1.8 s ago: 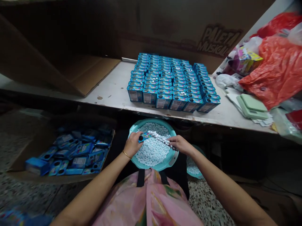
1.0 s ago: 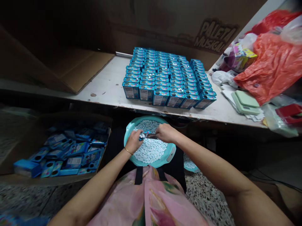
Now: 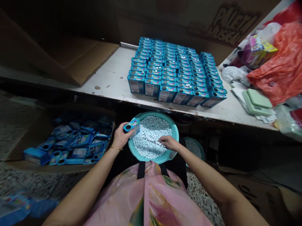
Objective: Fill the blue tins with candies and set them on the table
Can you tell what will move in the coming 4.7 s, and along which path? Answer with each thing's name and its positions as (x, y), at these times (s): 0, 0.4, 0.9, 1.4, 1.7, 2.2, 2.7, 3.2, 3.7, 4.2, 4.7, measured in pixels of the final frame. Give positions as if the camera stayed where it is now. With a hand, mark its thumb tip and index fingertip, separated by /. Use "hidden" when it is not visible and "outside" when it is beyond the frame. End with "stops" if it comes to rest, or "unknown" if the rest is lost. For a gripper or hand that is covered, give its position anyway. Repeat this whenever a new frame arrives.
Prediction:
blue candy tin: (132, 127) (144, 132) (140, 129) (136, 127) (138, 128) (145, 131) (137, 128) (135, 127) (144, 130) (146, 131) (138, 128)
narrow metal scoop: (153, 139) (153, 134) (160, 129) (154, 144) (155, 137) (153, 132) (159, 131) (155, 143) (156, 132) (153, 130) (153, 143)
left hand: (135, 130)/(131, 124) (142, 136)/(144, 127) (141, 133)/(139, 126) (138, 131)/(134, 124) (139, 132)/(136, 125) (143, 135)/(144, 126) (137, 131)/(135, 125) (137, 130)/(134, 124) (142, 135)/(144, 126) (145, 134)/(146, 127) (139, 133)/(137, 126)
right hand: (162, 144)/(159, 143) (160, 135)/(158, 137) (169, 132)/(166, 132) (158, 147)/(155, 146) (166, 139)/(161, 138) (159, 132)/(158, 132) (169, 132)/(165, 132) (159, 145)/(154, 145) (166, 133)/(161, 134) (163, 130)/(161, 131) (157, 145)/(154, 145)

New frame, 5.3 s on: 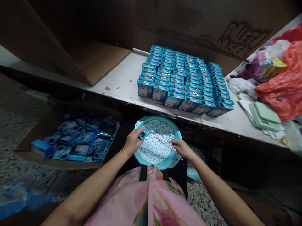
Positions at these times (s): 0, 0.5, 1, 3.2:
blue candy tin: (145, 133) (148, 136) (147, 136) (140, 94)
narrow metal scoop: (164, 142) (156, 138) (167, 144) (155, 144)
left hand: (143, 138)/(145, 130) (147, 140)/(149, 132) (142, 141)/(148, 133) (101, 169)/(101, 165)
right hand: (173, 147)/(169, 145) (167, 140)/(163, 142) (175, 146)/(171, 147) (165, 150)/(161, 146)

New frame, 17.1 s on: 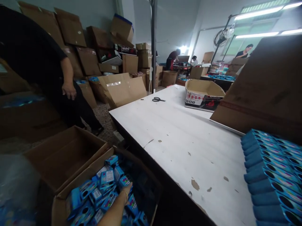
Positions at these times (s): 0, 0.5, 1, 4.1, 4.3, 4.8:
blue candy tin: hidden (126, 198) outside hidden hidden outside

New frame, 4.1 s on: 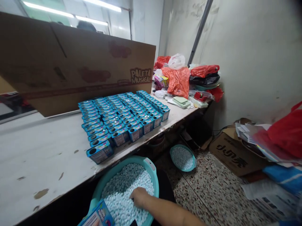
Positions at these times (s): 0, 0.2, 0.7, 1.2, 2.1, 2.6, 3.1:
blue candy tin: hidden hidden (89, 224) (95, 210) (114, 203) (100, 208) (90, 208)
narrow metal scoop: hidden (134, 196) (127, 197) (128, 182) (120, 196) (129, 196) hidden
right hand: (136, 201)/(132, 200) (138, 200)/(134, 198) (140, 197)/(134, 199) (141, 183)/(134, 185) (131, 186)/(128, 190) (139, 196)/(135, 197) unknown

